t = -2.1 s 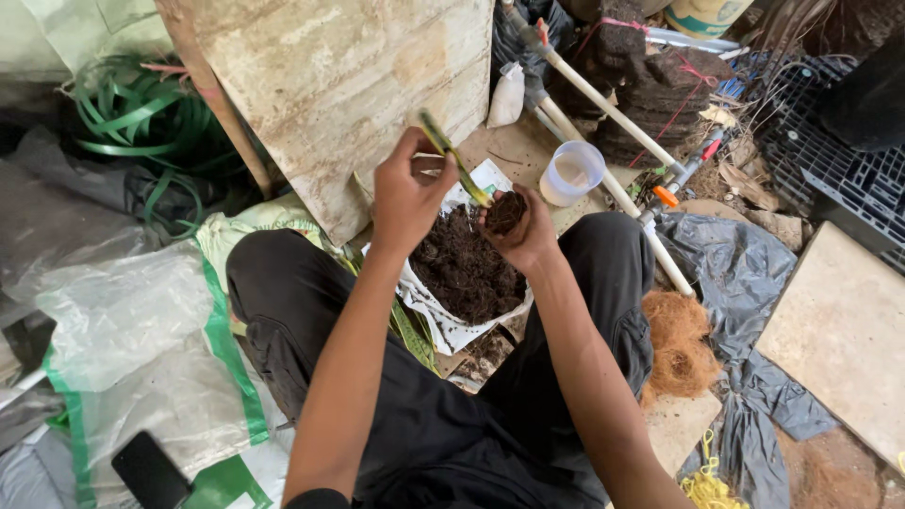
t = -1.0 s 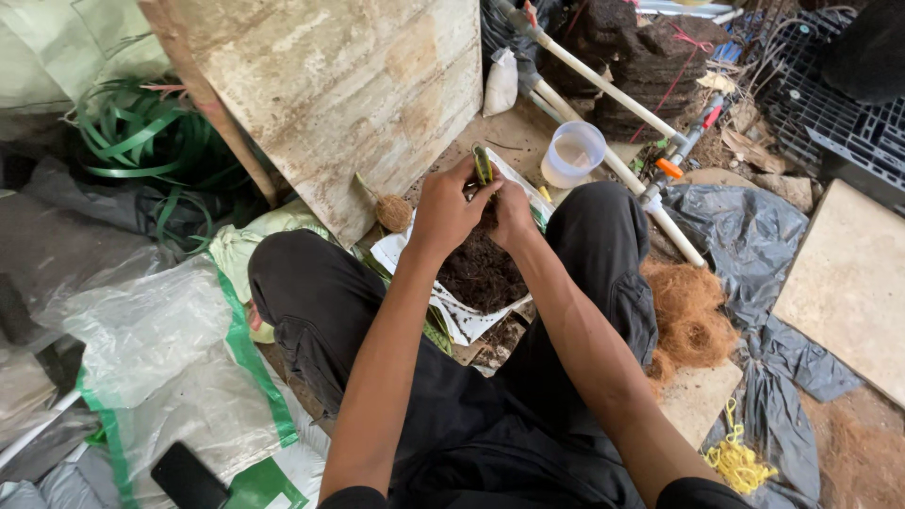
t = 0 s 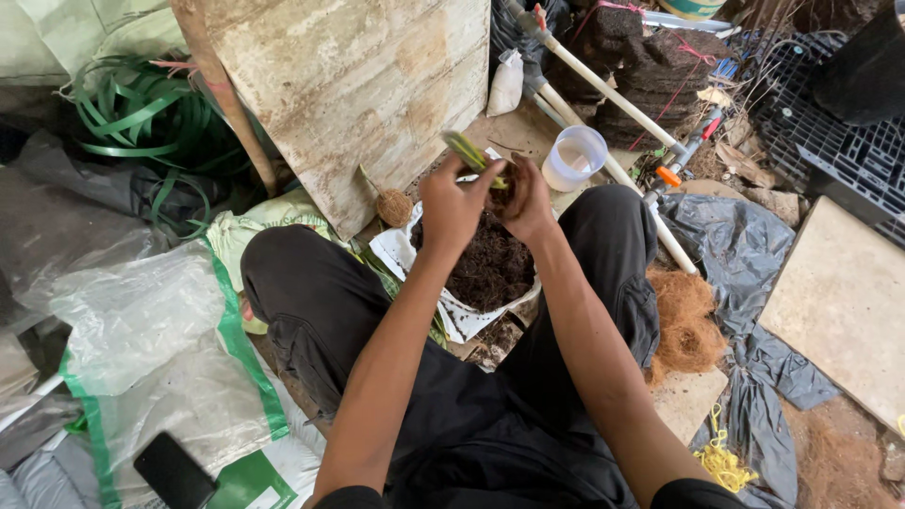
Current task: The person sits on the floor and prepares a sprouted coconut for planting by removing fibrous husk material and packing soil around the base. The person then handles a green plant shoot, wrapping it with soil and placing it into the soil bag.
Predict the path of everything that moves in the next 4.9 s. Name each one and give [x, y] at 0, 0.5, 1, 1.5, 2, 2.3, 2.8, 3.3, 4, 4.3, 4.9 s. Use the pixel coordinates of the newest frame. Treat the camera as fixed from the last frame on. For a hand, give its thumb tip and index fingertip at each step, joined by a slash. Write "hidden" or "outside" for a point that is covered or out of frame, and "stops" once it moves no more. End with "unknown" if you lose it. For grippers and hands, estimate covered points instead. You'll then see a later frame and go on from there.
green snake plant cutting with soil ball: [478, 161] [481, 172] [456, 166] [466, 178] [433, 151] [457, 163] [465, 179] [462, 190] [478, 186] [421, 175] [472, 194]
left hand: [500, 165]/[490, 161] [503, 175]/[492, 172] [474, 157]/[469, 162] [492, 176]/[490, 178] [446, 140]/[446, 126] [467, 143]/[483, 150] [483, 163]/[468, 208] [500, 188]/[470, 214] [511, 190]/[500, 206] [430, 145]/[425, 186] [492, 171]/[483, 211]
right hand: [517, 152]/[492, 162] [511, 158]/[496, 169] [508, 159]/[480, 156] [501, 156]/[480, 172] [485, 175]/[457, 177] [455, 235]/[452, 219] [446, 220]/[450, 215] [460, 259]/[447, 248] [447, 237]/[445, 216] [477, 185]/[460, 188] [481, 185]/[473, 193]

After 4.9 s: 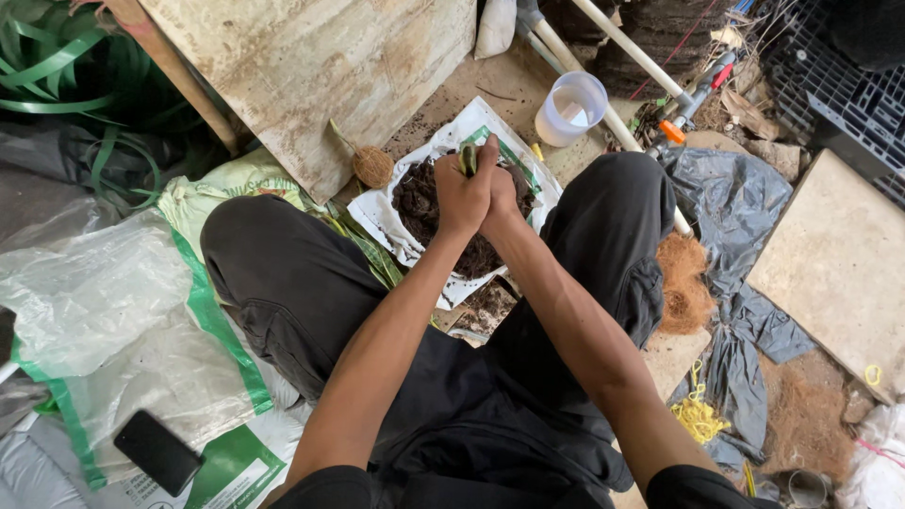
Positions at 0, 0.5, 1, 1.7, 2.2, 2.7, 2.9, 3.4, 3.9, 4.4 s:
green snake plant cutting with soil ball: [468, 165] [431, 140] [457, 153] [470, 161] [448, 148] [449, 151] [447, 151] [440, 152] [424, 145] [433, 148]
left hand: [494, 143]/[482, 187] [461, 118]/[439, 157] [499, 148]/[473, 161] [508, 157]/[470, 180] [475, 116]/[462, 165] [479, 130]/[444, 167] [475, 127]/[437, 165] [463, 122]/[430, 159] [439, 93]/[422, 143] [462, 105]/[429, 147]
right hand: [477, 154]/[468, 163] [449, 206]/[438, 186] [450, 219]/[441, 184] [467, 237]/[457, 229] [450, 190]/[452, 188] [463, 205]/[446, 200] [466, 204]/[449, 209] [476, 199]/[448, 202] [452, 202]/[435, 191] [444, 227]/[435, 210]

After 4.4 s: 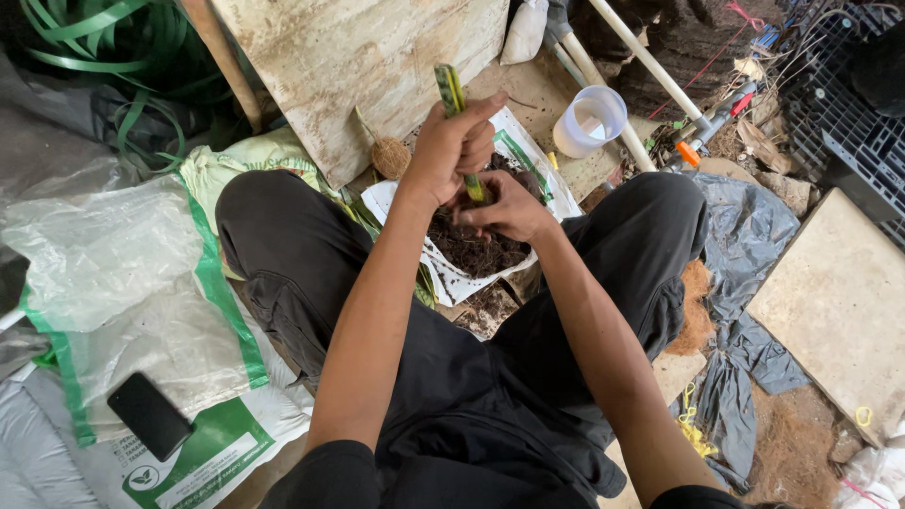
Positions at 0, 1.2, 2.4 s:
green snake plant cutting with soil ball: [462, 140] [452, 146] [480, 160]
left hand: [500, 99]/[461, 138] [476, 103]/[435, 143] [525, 144]/[488, 172]
right hand: [463, 220]/[455, 202] [471, 242]/[469, 217] [455, 213]/[459, 189]

